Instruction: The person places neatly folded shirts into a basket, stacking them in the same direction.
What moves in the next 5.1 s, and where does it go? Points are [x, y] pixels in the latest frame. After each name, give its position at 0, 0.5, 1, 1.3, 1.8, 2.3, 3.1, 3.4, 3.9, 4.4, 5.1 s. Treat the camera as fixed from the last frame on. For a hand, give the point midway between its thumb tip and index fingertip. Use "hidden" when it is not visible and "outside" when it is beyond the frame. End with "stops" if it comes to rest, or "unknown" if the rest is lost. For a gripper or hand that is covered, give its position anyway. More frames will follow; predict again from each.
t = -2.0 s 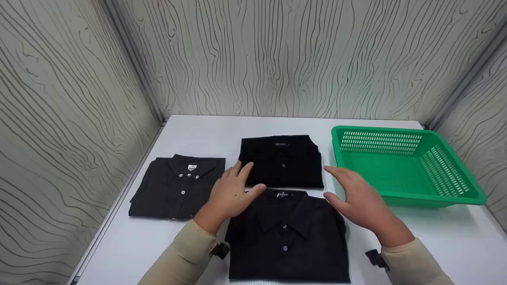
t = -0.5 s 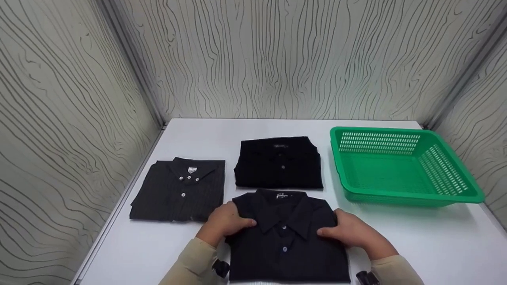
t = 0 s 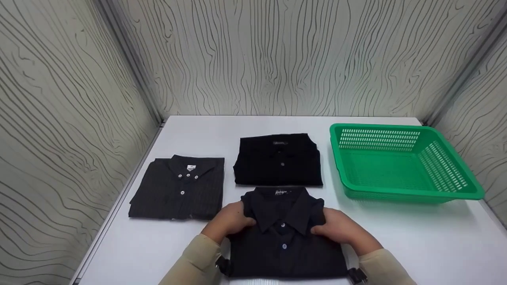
folded navy shirt: [285, 235] [286, 234] [286, 226] [289, 217] [305, 197] [327, 182] [364, 165] [375, 160] [391, 154] [403, 150] [401, 159]
left hand: [258, 222] [256, 218] [254, 212] [256, 200] [266, 180] [284, 165] [319, 150] [331, 145] [347, 140] [361, 136] [363, 153]
right hand: [319, 231] [323, 223] [327, 213] [335, 205] [351, 189] [372, 177] [408, 162] [420, 157] [436, 155] [449, 151] [447, 164]

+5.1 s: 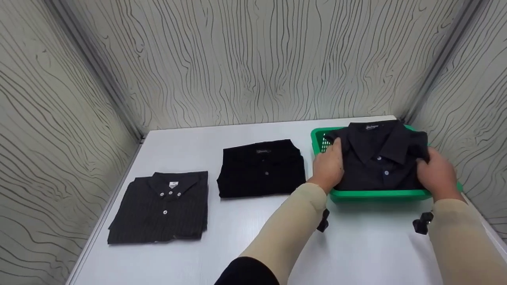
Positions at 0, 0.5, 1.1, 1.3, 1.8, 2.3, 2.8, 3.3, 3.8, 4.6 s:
folded navy shirt: [381, 160] [377, 167] [373, 170] stops
left hand: [345, 156] [347, 157] [348, 169] [348, 170] [348, 171] [340, 172] [320, 168] [275, 174] [225, 185] [140, 205]
right hand: [425, 161] [422, 164] [418, 164] [417, 164] [418, 163] [413, 158] [370, 150] [322, 169] [269, 203] [231, 210]

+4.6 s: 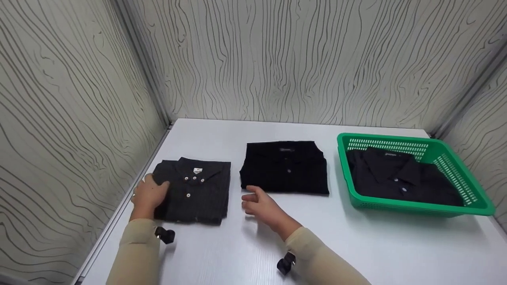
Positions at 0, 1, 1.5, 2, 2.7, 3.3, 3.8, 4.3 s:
folded gray pinstriped shirt: [186, 192] [186, 192] [188, 193] [187, 197] [190, 197] [202, 184] [223, 177] [247, 170]
left hand: [166, 185] [160, 190] [162, 194] [163, 194] [165, 188] [174, 180] [192, 169] [213, 164]
right hand: [251, 202] [237, 199] [233, 199] [227, 204] [227, 198] [245, 184] [267, 175] [292, 167]

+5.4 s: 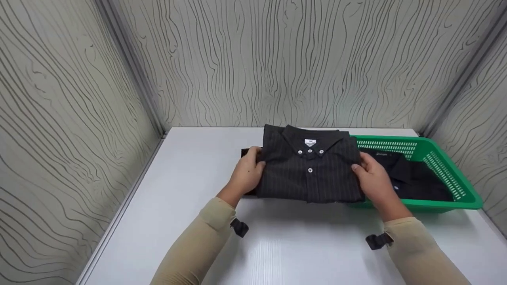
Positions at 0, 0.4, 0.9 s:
folded gray pinstriped shirt: [309, 166] [332, 165] [360, 162]
left hand: [270, 162] [291, 162] [317, 160]
right hand: [358, 163] [383, 163] [412, 160]

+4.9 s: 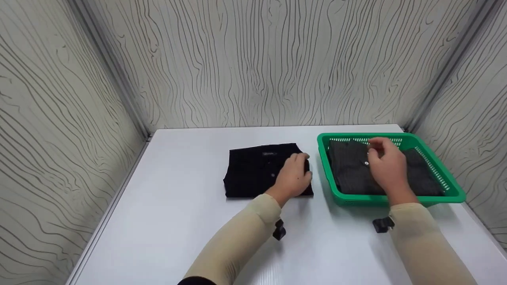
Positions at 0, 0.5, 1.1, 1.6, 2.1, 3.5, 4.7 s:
folded black shirt: [268, 172] [268, 172] [268, 172] [269, 171] [269, 172] [266, 175] [278, 163]
left hand: [315, 170] [272, 167] [239, 172] [236, 171] [237, 174] [236, 168] [250, 156]
right hand: [376, 151] [333, 156] [304, 165] [308, 166] [311, 170] [303, 165] [320, 148]

